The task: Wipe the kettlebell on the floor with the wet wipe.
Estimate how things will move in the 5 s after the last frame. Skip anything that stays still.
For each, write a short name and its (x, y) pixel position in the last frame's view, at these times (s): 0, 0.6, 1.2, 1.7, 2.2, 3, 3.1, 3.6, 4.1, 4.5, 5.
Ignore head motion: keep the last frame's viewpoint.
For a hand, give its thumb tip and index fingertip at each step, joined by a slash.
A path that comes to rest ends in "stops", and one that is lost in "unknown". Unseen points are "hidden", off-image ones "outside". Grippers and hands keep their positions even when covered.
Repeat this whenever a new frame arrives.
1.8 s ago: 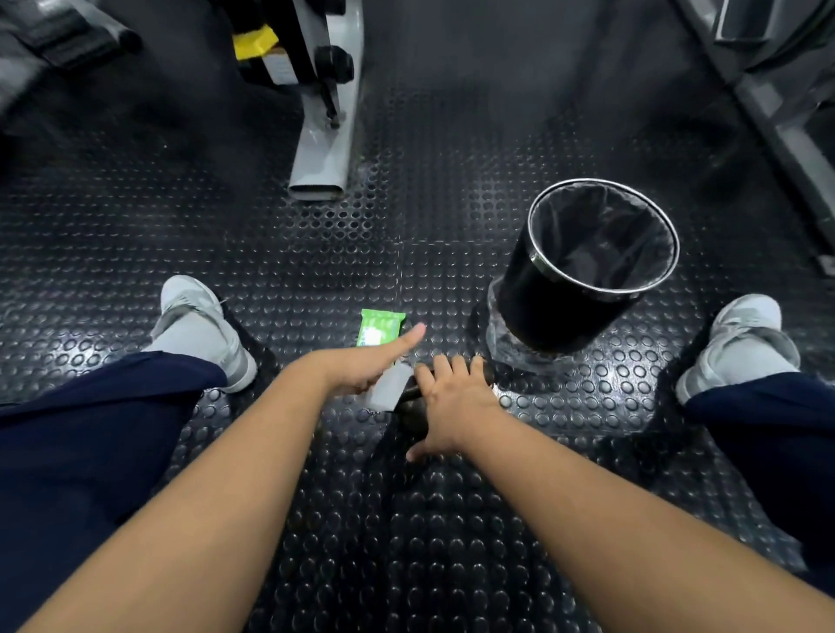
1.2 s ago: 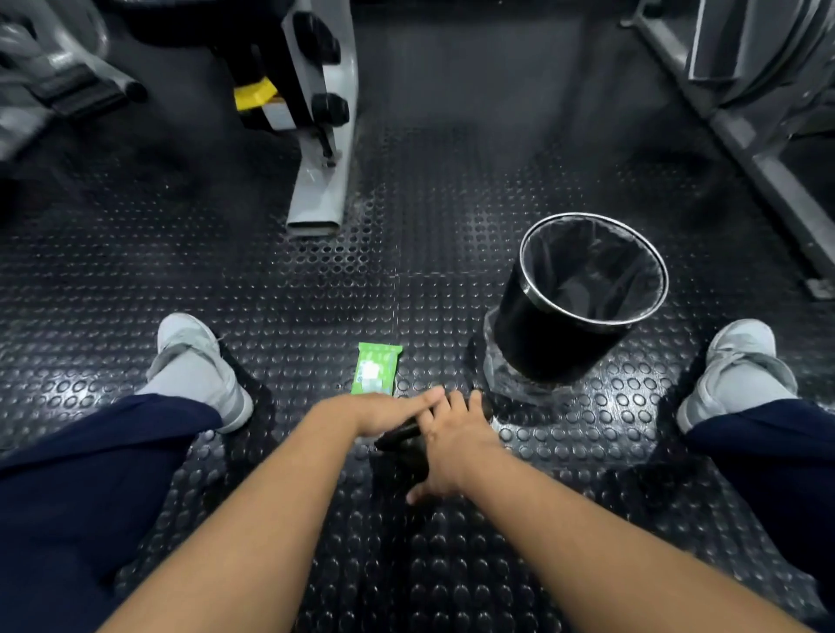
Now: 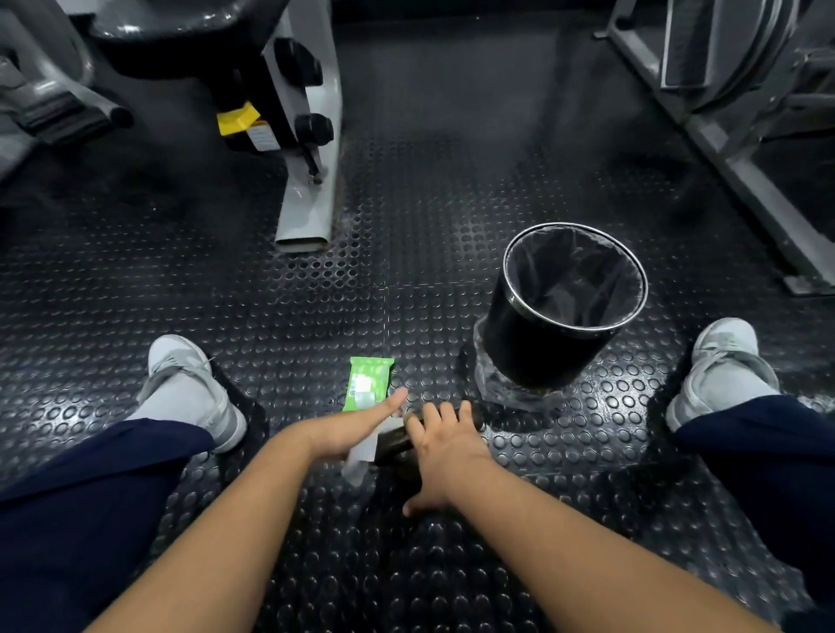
white wet wipe: (367, 448) (372, 523) (392, 487) hidden hidden hidden hidden (366, 480) stops
left hand: (409, 383)/(400, 413) (368, 486)/(381, 498) (405, 441)/(411, 405) (404, 441)/(412, 406) (398, 445)/(410, 410) (399, 442)/(409, 410) (398, 441)/(409, 409) (398, 443)/(407, 414) (398, 449)/(409, 432) (394, 447)/(415, 430) (392, 447)/(404, 420)
right hand: (402, 508)/(409, 409) (407, 469)/(386, 520) (409, 484)/(393, 473) (385, 485)/(378, 456) (382, 465)/(370, 460) (365, 463)/(357, 459) (368, 464)/(363, 458) (372, 459)/(367, 450) (368, 455)/(363, 454) (372, 458)/(367, 447) (367, 463)/(367, 446)

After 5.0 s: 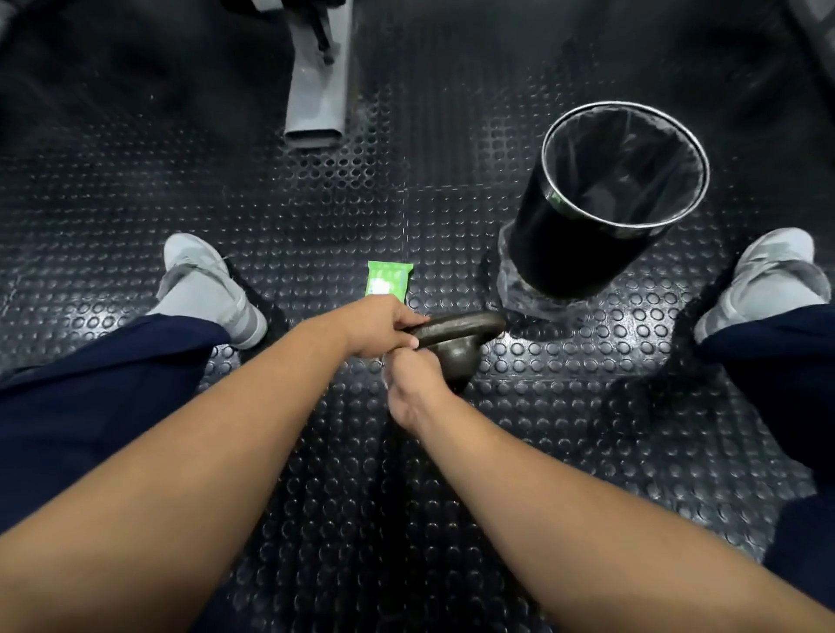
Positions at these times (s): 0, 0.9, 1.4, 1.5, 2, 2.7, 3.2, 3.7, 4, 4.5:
white wet wipe: (388, 373) (375, 377) (372, 371) (380, 366) (369, 363) (366, 359) (365, 368) (385, 363) (424, 364) (422, 321)
right hand: (386, 359)/(386, 344) (389, 386)/(386, 362) (385, 372)/(384, 354) (392, 358)/(391, 345) (388, 364)/(386, 341) (391, 368)/(384, 347) (375, 364)/(375, 345) (380, 361)/(387, 354) (442, 353)/(440, 348) (408, 396)/(403, 356)

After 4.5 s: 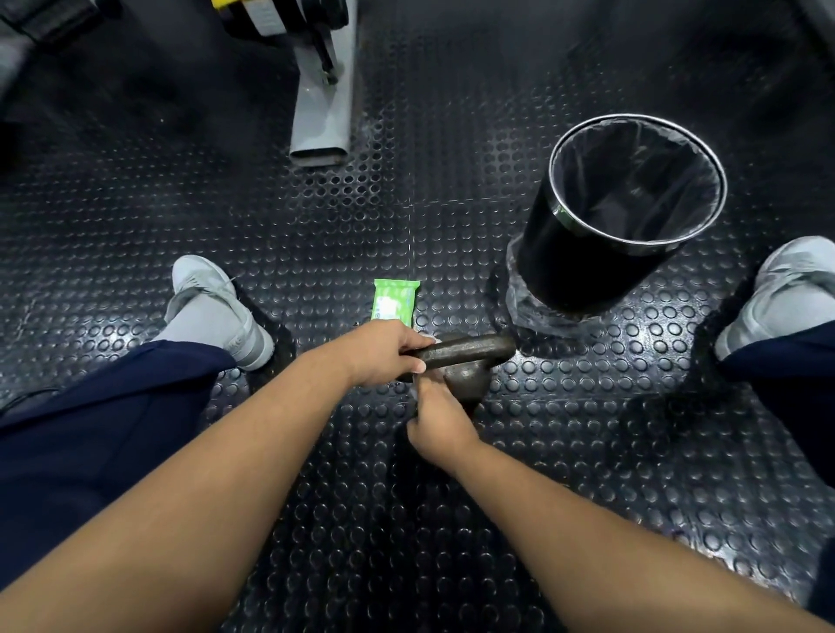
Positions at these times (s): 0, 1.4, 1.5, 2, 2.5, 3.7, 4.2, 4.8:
white wet wipe: (429, 342) (415, 388) (415, 388) (416, 389) (417, 391) hidden (416, 393) (419, 390)
left hand: (419, 367)/(437, 344) (413, 362)/(418, 350) (414, 358)/(417, 350) (417, 360)/(413, 351) (419, 359)/(414, 349) (423, 361)/(416, 350) (425, 365)/(415, 349) (424, 363)/(421, 344)
right hand: (416, 420)/(410, 377) (395, 396)/(399, 390) (403, 391)/(404, 383) (401, 396)/(396, 385) (396, 415)/(395, 387) (401, 395)/(395, 394) (400, 414)/(400, 393) (409, 404)/(412, 387)

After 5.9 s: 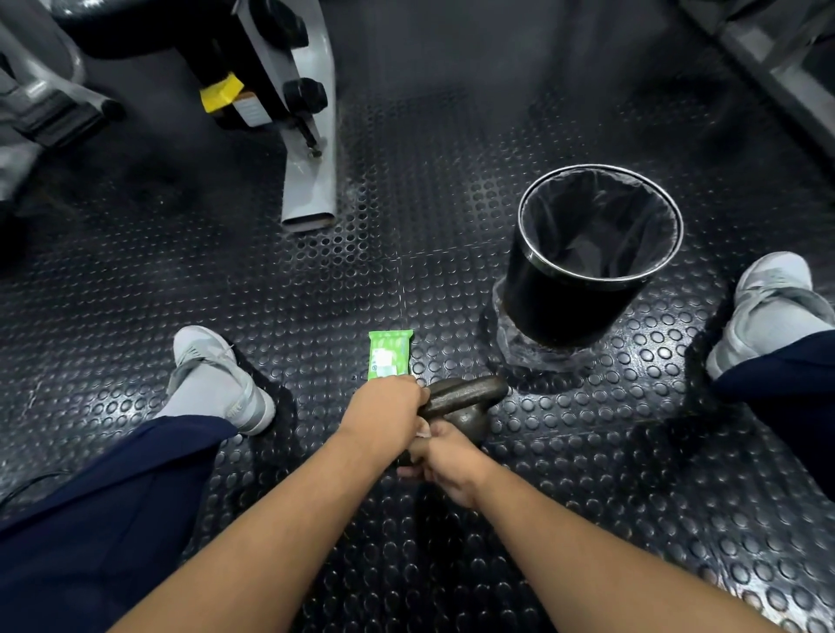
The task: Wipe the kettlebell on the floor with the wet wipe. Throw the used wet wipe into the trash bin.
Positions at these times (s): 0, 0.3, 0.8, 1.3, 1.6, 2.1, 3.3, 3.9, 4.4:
white wet wipe: (423, 432) hidden hidden hidden hidden hidden (594, 300) (643, 194) (619, 200)
left hand: (416, 412)/(416, 395) (415, 410)/(419, 391) (413, 411)/(420, 392) (415, 411)/(417, 396) (411, 406)/(416, 396) (414, 416)/(412, 410) (585, 317)/(580, 301) (617, 204)/(639, 192) (595, 193)/(584, 179)
right hand: (408, 457)/(402, 441) (403, 444)/(398, 447) (401, 447)/(400, 449) (397, 451)/(397, 447) (414, 446)/(408, 440) (412, 439)/(404, 451) (593, 297)/(584, 282) (657, 198)/(657, 186) (625, 204)/(623, 193)

